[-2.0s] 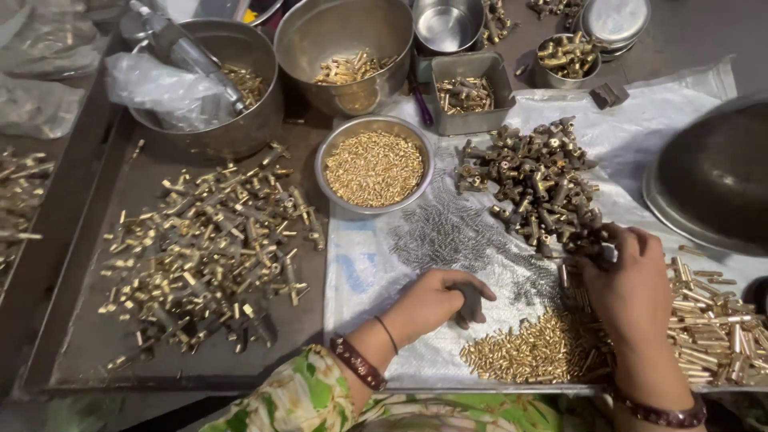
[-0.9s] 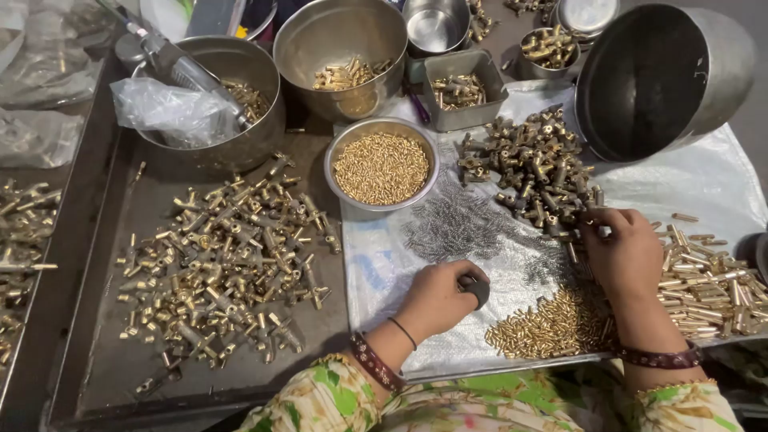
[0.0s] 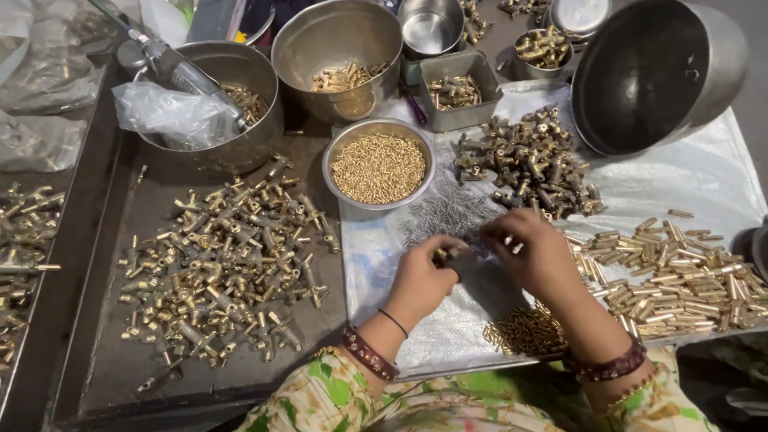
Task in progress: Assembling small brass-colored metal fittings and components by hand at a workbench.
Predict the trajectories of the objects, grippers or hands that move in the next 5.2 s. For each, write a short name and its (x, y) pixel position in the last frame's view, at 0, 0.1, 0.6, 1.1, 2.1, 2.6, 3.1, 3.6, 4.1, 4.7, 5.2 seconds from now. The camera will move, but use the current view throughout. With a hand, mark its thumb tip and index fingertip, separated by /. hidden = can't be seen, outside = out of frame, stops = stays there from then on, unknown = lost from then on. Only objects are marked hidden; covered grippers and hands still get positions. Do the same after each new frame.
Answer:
dark brass valve body: (446, 253) (439, 248) (448, 253) (462, 271) (472, 287) (473, 284) (457, 307) (457, 289) (456, 285) (456, 285) (450, 289)
brass valve stem: hidden hidden hidden hidden (547, 230) (483, 274) hidden hidden hidden hidden hidden
left hand: (455, 271)/(462, 247) (448, 263)/(459, 242) (457, 269)/(465, 255) (466, 293)/(480, 275) (470, 305)/(489, 292) (468, 302)/(485, 286) (482, 285)/(490, 295) (462, 269)/(474, 287) (463, 252)/(470, 287) (455, 246)/(468, 279) (451, 245)/(465, 273)
right hand: (489, 246)/(484, 228) (480, 258)/(473, 245) (475, 255)/(474, 240) (480, 271)/(480, 263) (554, 241)/(554, 224) (496, 277)/(493, 263) (496, 285)/(492, 266) (539, 306)/(535, 292) (527, 311)/(527, 301) (478, 279)/(477, 265) (470, 282)/(472, 269)

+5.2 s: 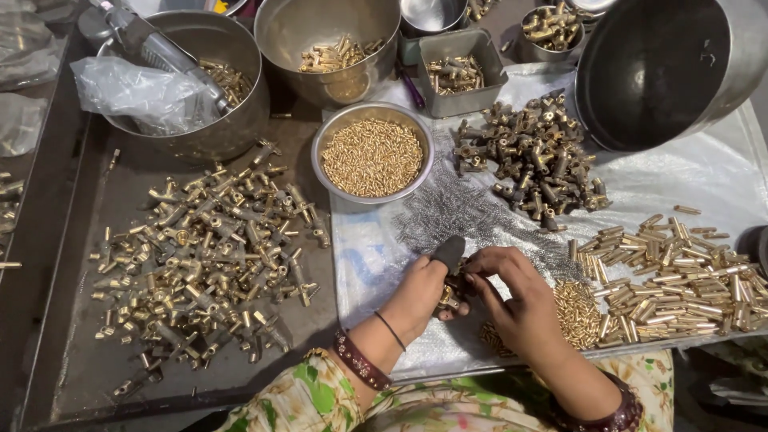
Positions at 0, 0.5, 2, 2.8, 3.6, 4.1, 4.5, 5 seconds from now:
large steel pot: (667, 68) (667, 68) (698, 48) (719, 58) stops
dark brass valve body: hidden hidden hidden (615, 206) (450, 244) (468, 271) (472, 280) (464, 266)
left hand: (454, 243)/(468, 271) (459, 263)/(472, 282) (477, 261)/(477, 288) (478, 274)/(482, 292) (460, 260)/(470, 245) (468, 288)/(478, 262) (470, 300)/(482, 277) (470, 287)/(486, 272)
right hand: (474, 282)/(477, 269) (477, 288)/(482, 279) (717, 127)/(712, 122) (601, 218)/(602, 190) (494, 266)/(490, 253) (509, 264)/(505, 250) (492, 282)/(497, 271) (577, 239)/(587, 231)

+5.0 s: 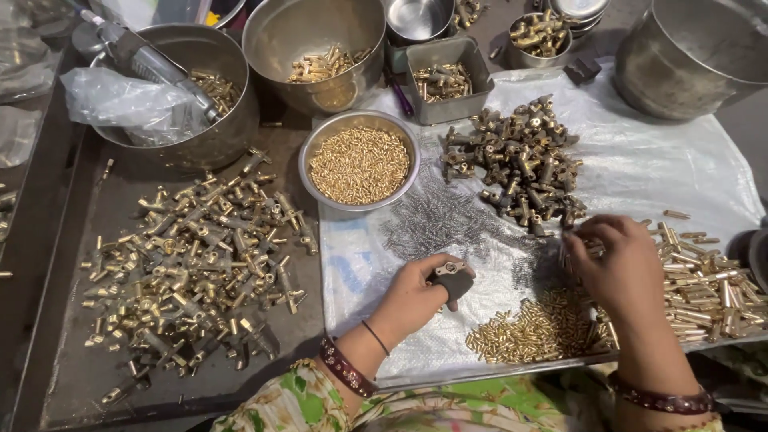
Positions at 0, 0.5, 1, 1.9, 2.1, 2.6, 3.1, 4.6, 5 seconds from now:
dark brass valve body: (449, 269) (457, 290) (456, 289) (449, 318) (442, 307) (444, 299) (441, 301) (449, 284) (437, 282)
dark brass valve body: hidden hidden hidden hidden hidden hidden hidden (532, 235) (445, 248)
brass valve stem: hidden (576, 231) (476, 280) hidden hidden hidden hidden hidden hidden
left hand: (454, 290)/(471, 275) (463, 306)/(473, 290) (468, 307)/(474, 282) (475, 298)/(485, 305) (465, 283)/(477, 294) (457, 273)/(470, 289) (454, 259)/(461, 288) (469, 296)/(471, 278) (457, 267)/(458, 248)
right hand: (561, 241)/(571, 233) (564, 241)/(566, 229) (492, 278)/(485, 271) (485, 301)/(481, 289) (511, 304)/(506, 292) (500, 314)/(506, 298) (476, 294)/(475, 279) (536, 243)/(540, 217) (488, 261)/(483, 244)

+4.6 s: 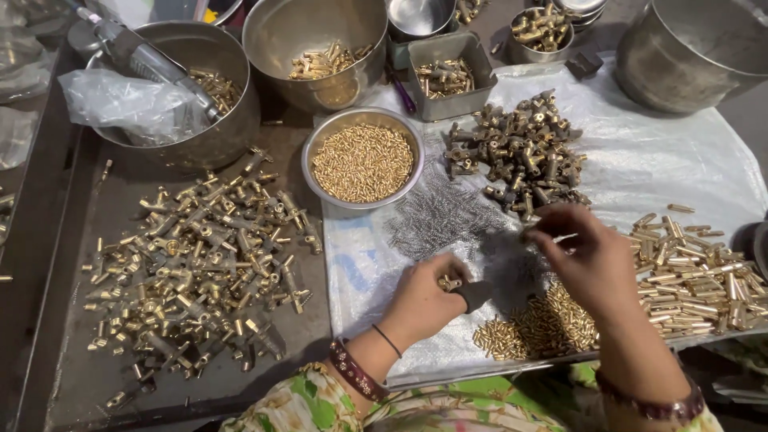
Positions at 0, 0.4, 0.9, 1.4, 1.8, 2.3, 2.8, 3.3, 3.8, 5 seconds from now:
dark brass valve body: (449, 282) (438, 281) (423, 279) hidden hidden hidden hidden hidden hidden hidden
dark brass valve body: (532, 232) (445, 245) (410, 235) (449, 275) (452, 269) (177, 222) (475, 265) (475, 286) (438, 253) (480, 288)
brass valve stem: hidden hidden hidden hidden hidden hidden (518, 261) (495, 274) hidden (492, 278)
left hand: (470, 294)/(471, 276) (457, 265)/(458, 245) (431, 246)/(434, 226) (452, 290)/(466, 264) (453, 286)/(464, 261) (195, 232)/(180, 199) (464, 286)/(478, 262) (480, 305)/(492, 283) (449, 271)/(464, 246) (494, 309)/(497, 307)
right hand: (536, 239)/(540, 213) (488, 258)/(483, 241) (453, 259)/(462, 249) (483, 262)/(478, 244) (501, 261)/(499, 243) (599, 250)/(597, 232) (532, 254)/(530, 246) (517, 267)/(506, 260) (479, 264)/(486, 253) (508, 278)/(500, 262)

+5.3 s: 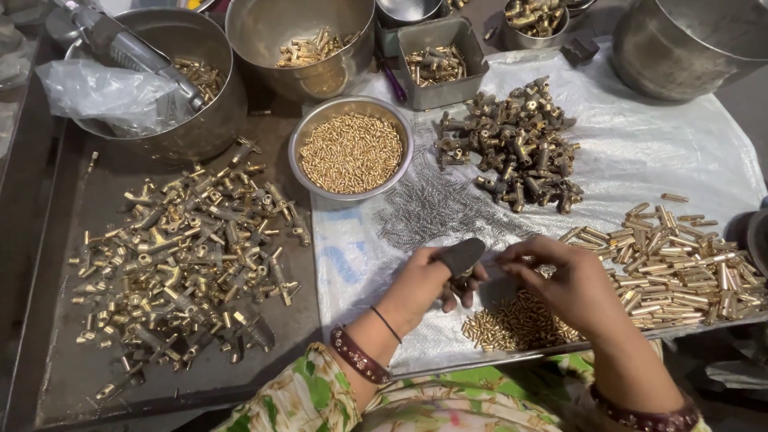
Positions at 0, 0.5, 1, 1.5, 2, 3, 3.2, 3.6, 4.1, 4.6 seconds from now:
dark brass valve body: hidden hidden hidden (531, 207) (451, 259) (460, 271) (468, 270) (465, 266) (473, 275) (478, 280)
brass valve stem: hidden hidden hidden hidden hidden hidden hidden (510, 251) (488, 269) (489, 270)
left hand: (469, 262)/(481, 275) (460, 241)/(470, 273) (458, 254)/(467, 275) (463, 252)/(468, 273) (467, 278)/(472, 259) (468, 292)/(482, 267) (468, 291)/(488, 272) (470, 285)/(483, 269) (474, 296)/(491, 268) (474, 301)/(488, 280)
right hand: (511, 280)/(503, 265) (490, 293)/(491, 279) (476, 283)/(477, 268) (522, 217)/(532, 200) (507, 244)/(499, 224) (548, 240)/(545, 225) (598, 237)/(602, 223) (532, 242)/(524, 235) (504, 261)/(496, 252) (503, 262)/(497, 255)

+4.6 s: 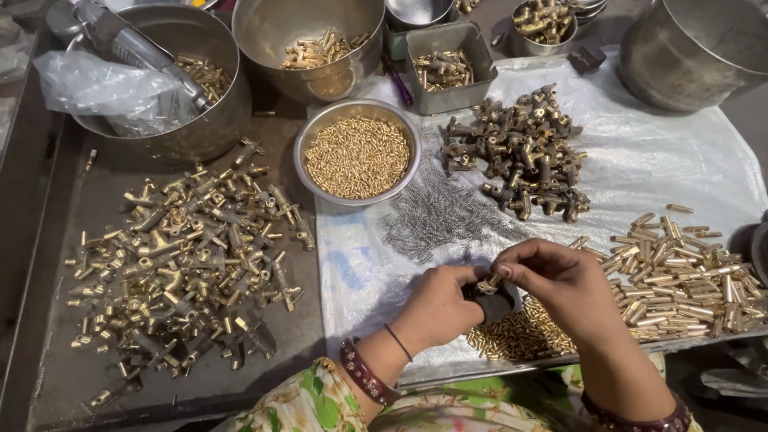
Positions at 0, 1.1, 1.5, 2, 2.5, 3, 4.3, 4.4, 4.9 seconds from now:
dark brass valve body: (482, 288) (456, 281) (459, 294) (456, 302) hidden hidden hidden hidden hidden
dark brass valve body: hidden hidden hidden (532, 194) (449, 249) (440, 253) (457, 273) (455, 267) (471, 285)
left hand: (478, 309)/(492, 288) (457, 248)/(474, 278) (458, 264)/(469, 273) (474, 261)/(476, 292) (469, 268)/(469, 254) (461, 259)/(450, 256) (469, 285)/(463, 270) (471, 284)/(465, 271) (481, 300)/(487, 285)
right hand: (508, 270)/(502, 263) (500, 298)/(495, 281) (479, 289)/(482, 273) (521, 205)/(527, 186) (497, 245)/(493, 228) (477, 268)/(469, 244) (482, 264)/(480, 252) (526, 234)/(524, 225) (567, 250)/(574, 236)

